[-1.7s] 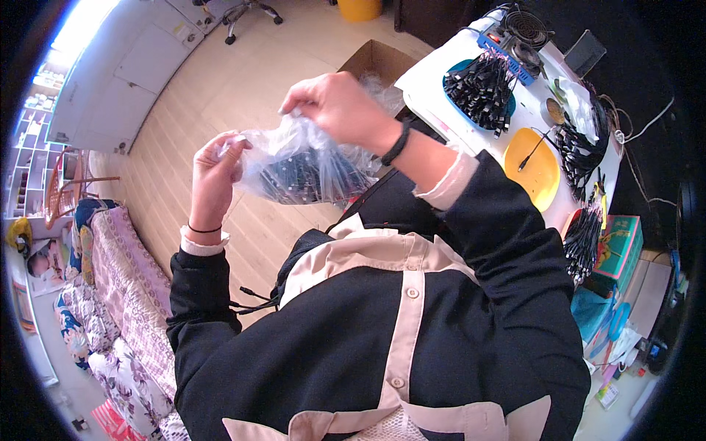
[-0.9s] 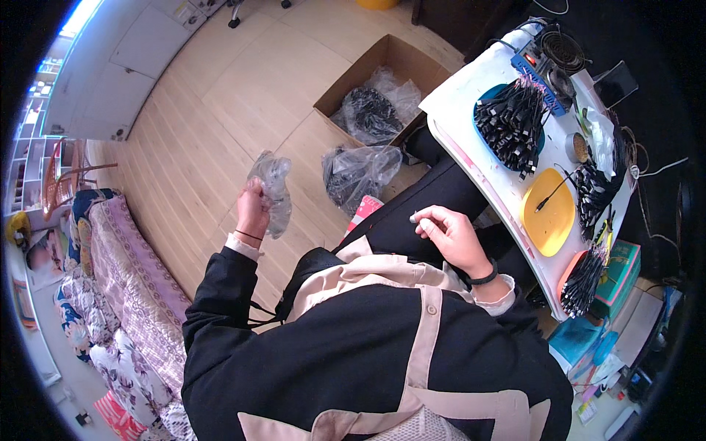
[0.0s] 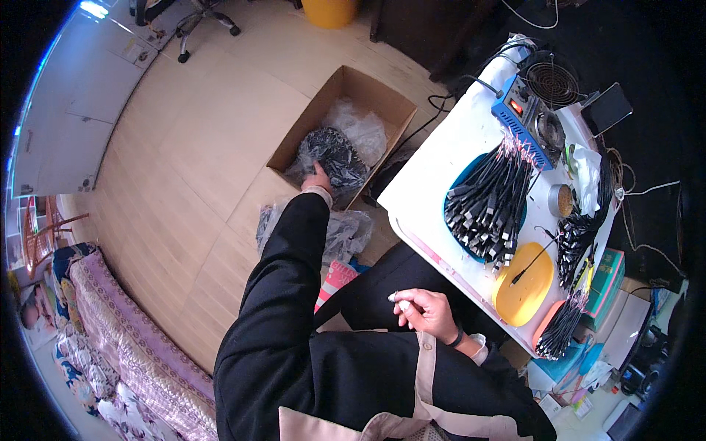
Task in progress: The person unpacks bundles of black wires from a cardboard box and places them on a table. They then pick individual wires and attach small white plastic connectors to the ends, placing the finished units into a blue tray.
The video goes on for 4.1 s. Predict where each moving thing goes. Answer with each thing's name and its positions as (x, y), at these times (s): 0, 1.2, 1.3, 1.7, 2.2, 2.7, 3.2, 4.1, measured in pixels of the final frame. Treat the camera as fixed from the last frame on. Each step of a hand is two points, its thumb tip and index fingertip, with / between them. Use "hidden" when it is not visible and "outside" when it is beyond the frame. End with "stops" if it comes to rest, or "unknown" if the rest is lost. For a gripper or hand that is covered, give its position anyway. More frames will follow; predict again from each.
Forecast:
bundle of short black cables: hidden hidden hidden hidden hidden (329, 158) (315, 165) (304, 182)
left hand: (322, 178)/(314, 165) (307, 162)/(306, 164) (321, 171)/(322, 172) (339, 167)/(308, 151) (338, 164)/(317, 148) (337, 162)/(318, 148) (313, 156)/(315, 152) (295, 172)/(309, 170)
right hand: (402, 304)/(394, 299) (396, 316)/(389, 300) (395, 317)/(389, 302) (393, 325)/(386, 305) (394, 327)/(385, 305) (393, 324)/(384, 305) (392, 325)/(383, 308) (396, 303)/(387, 300)

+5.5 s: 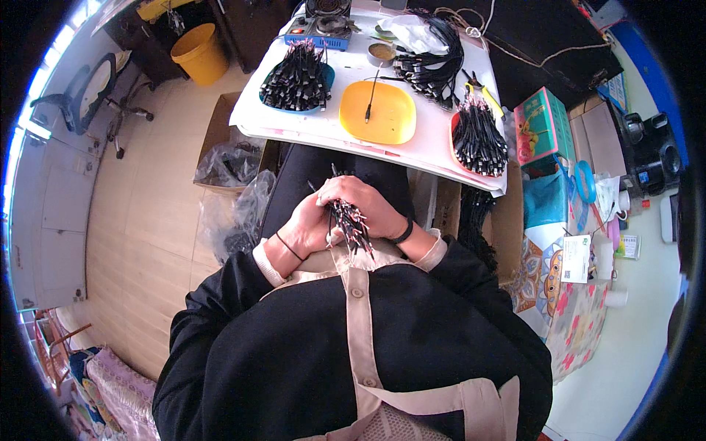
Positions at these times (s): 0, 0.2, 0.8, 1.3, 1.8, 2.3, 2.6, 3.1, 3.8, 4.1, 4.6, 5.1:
bundle of short black cables: (349, 220) (365, 192) (372, 175) (372, 192) (367, 190) (352, 191) (346, 191) (343, 192) (340, 213) (360, 181) (361, 174) (418, 99)
left hand: (336, 182)/(342, 183) (338, 169)/(361, 181) (310, 159)/(347, 164) (331, 176)/(358, 176) (293, 176)/(297, 167) (321, 191)/(327, 199) (322, 197)/(321, 186) (302, 156)/(306, 145) (312, 188)/(315, 188) (277, 175)/(281, 174) (313, 167)/(347, 161) (344, 102)/(352, 83)
right hand: (335, 220)/(329, 200) (339, 185)/(339, 179) (378, 154)/(378, 150) (376, 161)/(375, 160) (368, 166)/(366, 171) (333, 186)/(343, 180) (328, 183)/(335, 173) (321, 191)/(330, 183) (324, 236)/(319, 194) (346, 170)/(352, 170) (356, 152)/(363, 149) (401, 80)/(399, 90)

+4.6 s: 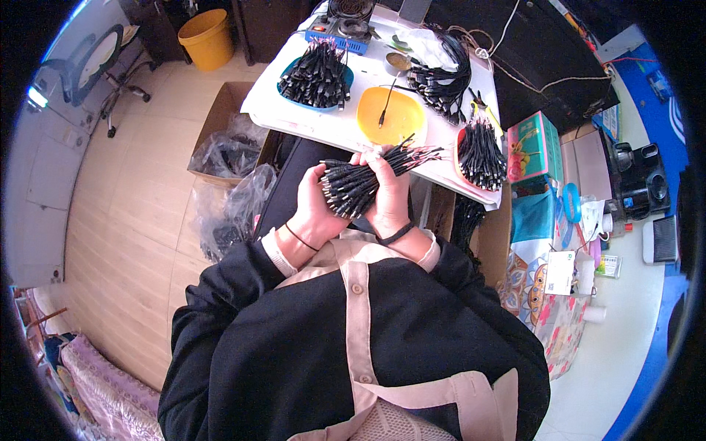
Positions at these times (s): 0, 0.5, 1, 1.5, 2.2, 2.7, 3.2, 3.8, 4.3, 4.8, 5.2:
bundle of short black cables: (373, 176) (431, 112) (385, 114) (392, 112) stops
bundle of short black cables: hidden hidden hidden hidden hidden hidden hidden hidden (248, 172) (227, 152) (224, 166)
left hand: (323, 165)/(357, 162) (364, 104)/(373, 87) (365, 138)/(370, 103) (389, 139)/(385, 102) (393, 192)/(400, 160) (223, 185)/(222, 178) (253, 172)/(250, 164) (266, 167)/(257, 162) (256, 168)/(254, 162) (237, 156)/(226, 148) (215, 155)/(222, 152)
right hand: (373, 154)/(379, 152) (417, 92)/(414, 100) (369, 100)/(369, 104) (417, 100)/(405, 107) (457, 125)/(447, 108) (368, 216)/(371, 223) (379, 216)/(377, 224) (376, 215)/(370, 219) (378, 222)/(372, 224) (377, 219)/(370, 224) (372, 209)/(366, 215)

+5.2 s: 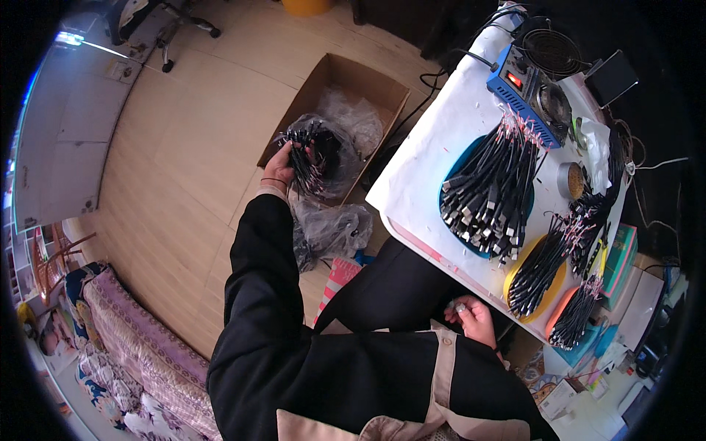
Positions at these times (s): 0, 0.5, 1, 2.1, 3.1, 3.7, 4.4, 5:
bundle of short black cables: (306, 160) (292, 210) (419, 346) (444, 343) (485, 345) (502, 347) (478, 365) (469, 354)
left hand: (297, 144)/(306, 140) (285, 182)/(309, 172) (426, 319)/(450, 308) (441, 289)/(438, 314) (300, 222)/(297, 222) (313, 239)/(315, 235) (333, 260)/(332, 256) (322, 259)/(320, 259)
right hand: (460, 306)/(451, 307) (442, 318)/(434, 316) (448, 352)/(453, 349) (429, 349)/(436, 338) (500, 329)/(500, 331) (510, 338)/(511, 332) (487, 353)/(490, 349) (493, 333)/(484, 338)

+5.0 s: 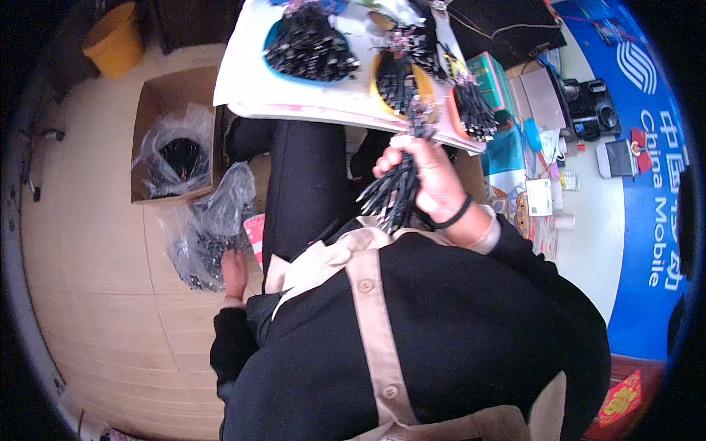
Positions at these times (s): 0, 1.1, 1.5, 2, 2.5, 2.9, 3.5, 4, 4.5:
bundle of short black cables: (402, 176) (374, 180) (371, 187) (361, 189) (367, 190) (382, 191) (374, 191) (396, 182) (407, 200)
left hand: (240, 252)/(240, 255) (401, 177)/(386, 148) (410, 196)/(394, 165) (379, 192)/(364, 184) (388, 202)/(372, 192) (404, 212)/(394, 199) (407, 213)/(404, 203) (404, 209)/(397, 197) (419, 212)/(411, 188)
right hand: (400, 139)/(398, 152) (397, 157)/(360, 160) (391, 203)/(381, 200) (407, 213)/(398, 203) (397, 211)/(383, 206) (407, 210)/(406, 207) (386, 190)/(387, 187) (423, 197)/(421, 189) (417, 172)/(417, 142)

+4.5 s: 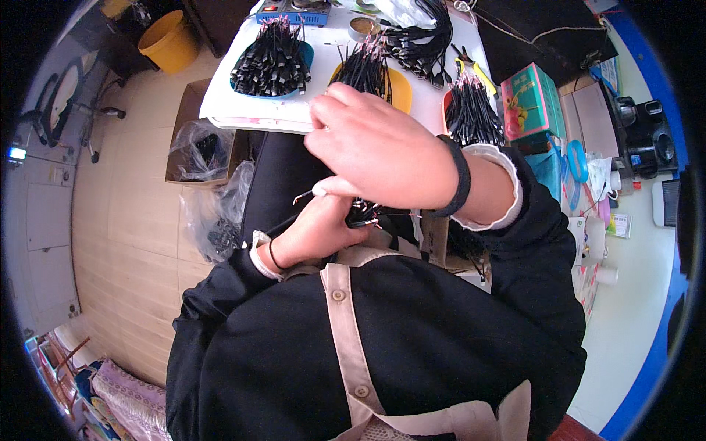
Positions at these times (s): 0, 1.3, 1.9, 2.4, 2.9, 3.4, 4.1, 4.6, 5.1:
bundle of short black cables: (360, 213) (351, 189) (352, 203) (348, 194) (338, 190) (325, 186) (308, 193) (349, 195) (373, 203)
left hand: (371, 228)/(369, 201) (361, 212)/(353, 184) (367, 218)/(355, 187) (362, 213)/(352, 188) (351, 201)/(347, 186) (344, 185)/(339, 172) (306, 166)/(320, 164) (367, 202)/(346, 151) (368, 221)/(343, 140)
right hand: (331, 180)/(329, 147) (392, 160)/(392, 147) (358, 186)/(360, 175) (364, 172)/(366, 162) (436, 111)/(428, 100) (370, 150)/(368, 145) (314, 155)/(320, 159) (334, 187)/(326, 179) (373, 178)/(364, 177)

